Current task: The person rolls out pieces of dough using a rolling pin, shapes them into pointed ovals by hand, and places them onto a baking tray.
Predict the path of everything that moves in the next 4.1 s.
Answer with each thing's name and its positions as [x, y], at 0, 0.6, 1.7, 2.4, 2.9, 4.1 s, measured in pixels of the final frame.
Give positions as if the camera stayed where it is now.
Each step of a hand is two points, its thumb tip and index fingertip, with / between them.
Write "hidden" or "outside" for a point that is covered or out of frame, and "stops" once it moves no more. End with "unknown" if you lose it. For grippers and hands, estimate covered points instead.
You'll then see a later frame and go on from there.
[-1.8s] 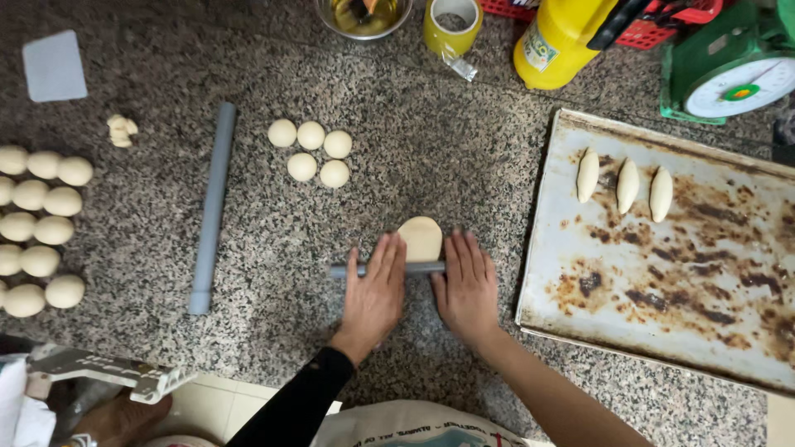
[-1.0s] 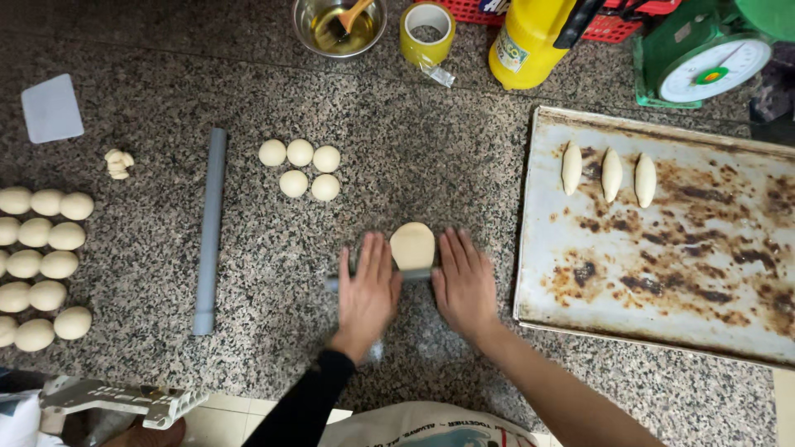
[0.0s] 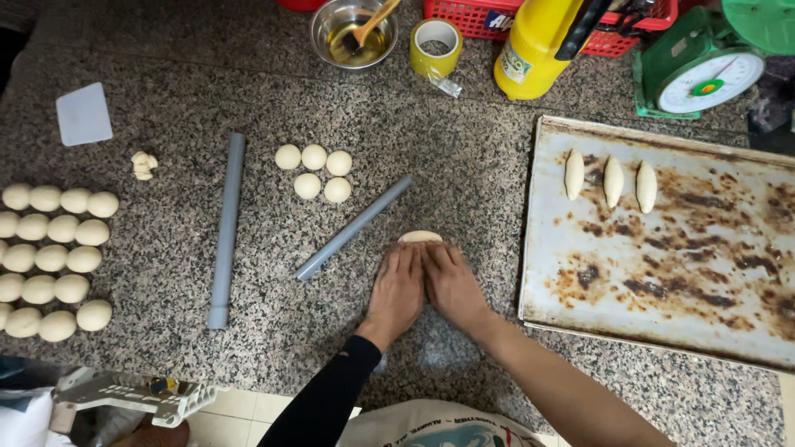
piece of pale dough: [420, 243] [417, 250] [418, 253] [420, 259] [419, 264] [424, 280]
left hand: [414, 278]/[413, 246] [417, 285]/[416, 257] [417, 290]/[416, 265] [419, 295]/[417, 267] [419, 302]/[416, 275] [418, 224]/[416, 210]
right hand: [426, 280]/[420, 248] [423, 285]/[419, 254] [423, 291]/[420, 264] [427, 300]/[423, 268] [428, 307]/[424, 277] [425, 226]/[425, 209]

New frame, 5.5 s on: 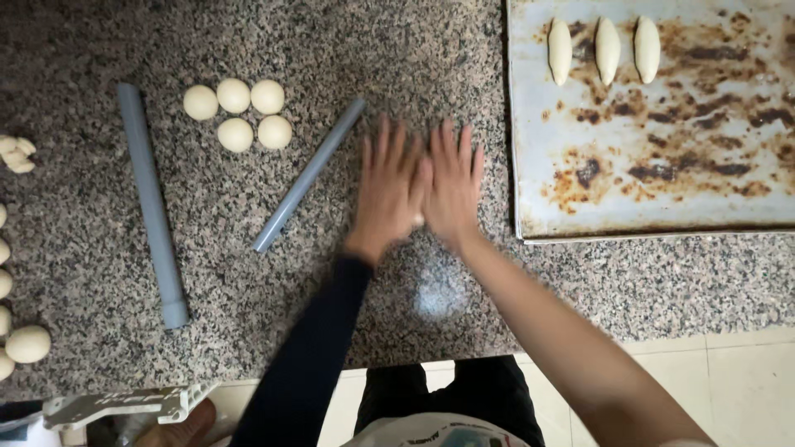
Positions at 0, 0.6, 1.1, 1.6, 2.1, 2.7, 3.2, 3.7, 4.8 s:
thin gray rolling pin: [309, 175] [309, 175] [309, 175] [309, 175] [309, 175] [309, 175] [309, 175] [309, 175] [329, 175]
piece of pale dough: [420, 217] [420, 222] [422, 234] [437, 286] [471, 279] [693, 164] [699, 73] [681, 55] [693, 54]
left hand: [428, 169]/[417, 132] [426, 175]/[413, 138] [434, 189]/[419, 145] [432, 314]/[414, 257] [460, 296]/[462, 264] [706, 181]/[692, 144] [718, 83]/[697, 66] [707, 65]/[681, 47] [366, 186]/[340, 151]
right hand: [425, 167]/[430, 135] [424, 171]/[430, 140] [427, 185]/[441, 150] [449, 312]/[466, 254] [483, 292]/[477, 268] [697, 164]/[686, 144] [692, 74]/[682, 62] [675, 60]/[655, 49] [471, 112]/[450, 87]

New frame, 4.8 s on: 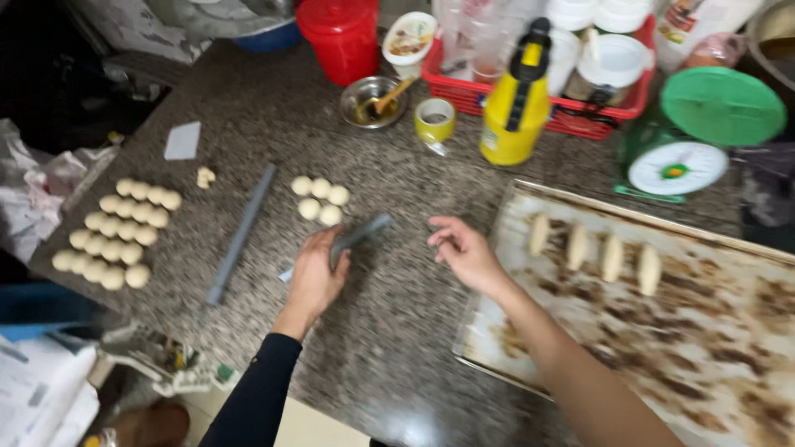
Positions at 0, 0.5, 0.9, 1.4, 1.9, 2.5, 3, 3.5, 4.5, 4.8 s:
thin gray rolling pin: [338, 246] [333, 250] [333, 250] [333, 250] [333, 250] [333, 250] [333, 250] [333, 250] [387, 260] [374, 278]
piece of pale dough: [302, 185] [300, 186] [300, 193] [344, 241] [374, 251] [368, 261] [390, 255] [382, 264] [387, 257] [386, 265]
left hand: [346, 252]/[340, 226] [302, 194]/[311, 174] [300, 204]/[306, 185] [338, 260]/[351, 219] [363, 217]/[380, 247] [358, 220]/[373, 248] [390, 243]/[394, 247] [365, 274]/[365, 263] [384, 218]/[383, 199] [377, 263]/[375, 240]
right hand: [442, 242]/[432, 222] [383, 237]/[380, 221] [386, 235]/[386, 221] [341, 243]/[349, 230] [375, 253]/[388, 245] [371, 262]/[377, 261] [400, 252]/[400, 249] [434, 262]/[430, 260] [415, 227]/[427, 213] [407, 269]/[423, 246]

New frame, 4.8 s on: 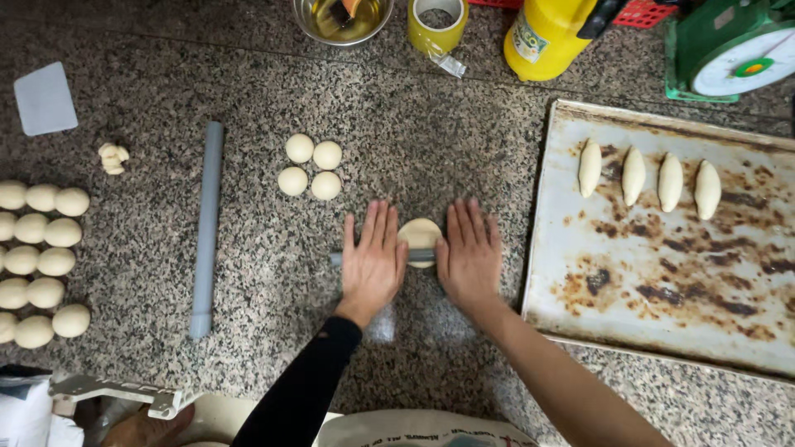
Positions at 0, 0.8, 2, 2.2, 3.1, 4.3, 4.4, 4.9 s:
thin gray rolling pin: [400, 256] [410, 247] [356, 212] stops
piece of pale dough: [420, 242] [423, 247] [422, 244] [420, 240] [423, 258] [420, 262] [421, 261] [418, 271]
left hand: [403, 240]/[392, 209] [398, 212]/[389, 183] [419, 271]/[414, 238] [416, 273]/[415, 244] [412, 286]/[413, 252] [419, 291]/[414, 259] [423, 296]/[416, 265] [417, 299]/[413, 270]
right hand: [441, 240]/[453, 208] [444, 210]/[453, 185] [435, 274]/[426, 242] [431, 275]/[424, 245] [437, 281]/[430, 250] [438, 292]/[430, 262] [437, 298]/[429, 268] [439, 298]/[430, 268]

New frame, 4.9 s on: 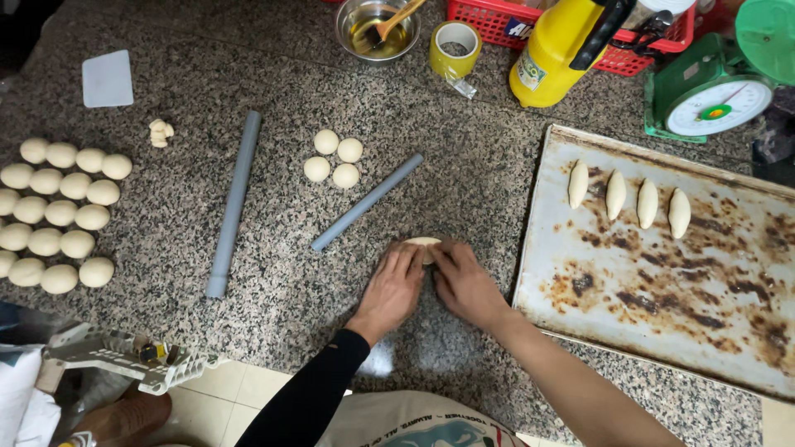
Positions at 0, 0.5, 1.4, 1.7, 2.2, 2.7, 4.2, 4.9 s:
piece of pale dough: [424, 247] [425, 252] [434, 261] [430, 345] [440, 294] [447, 251] hidden [475, 325]
left hand: [419, 277]/[418, 250] [419, 290]/[418, 260] [435, 212]/[433, 206] [442, 364]/[430, 311] [459, 230]/[454, 201] [466, 202]/[458, 173] [457, 266]/[452, 235] [464, 338]/[470, 311]
right hand: [439, 277]/[433, 248] [436, 292]/[430, 262] [447, 224]/[447, 211] [430, 348]/[439, 312] [452, 235]/[459, 212] [463, 207]/[478, 188] [451, 262]/[460, 237] [483, 340]/[481, 314]

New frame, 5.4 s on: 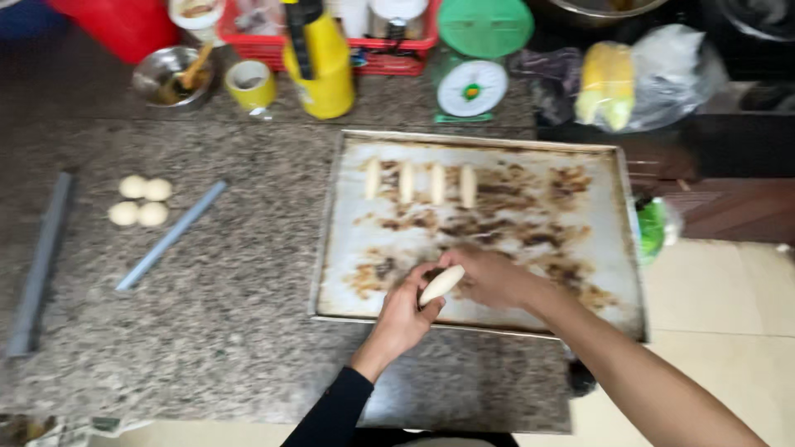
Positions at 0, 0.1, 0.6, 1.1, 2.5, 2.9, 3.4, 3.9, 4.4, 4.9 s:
piece of pale dough: [441, 284] [476, 272] [506, 210] [499, 187] [512, 180] stops
piece of pale dough: [123, 214] [123, 214] [123, 214] [123, 214] [123, 214] [145, 217] [123, 231] [150, 253] [169, 255] [195, 258]
left hand: [440, 302]/[435, 270] [480, 287]/[473, 264] [516, 216]/[501, 202] [511, 191]/[492, 181] [149, 249]/[135, 229] [154, 226]/[147, 202] [142, 238]/[122, 203] [128, 228]/[165, 241] [131, 211]/[170, 244] [166, 209]/[198, 247]
right hand: [457, 287]/[443, 269] [486, 271]/[480, 258] [509, 209]/[499, 201] [504, 190]/[491, 182] [280, 211]/[270, 193] [260, 232]/[261, 213] [187, 243]/[196, 218] [148, 251]/[161, 239] [181, 255]/[190, 249] [204, 254]/[213, 255]

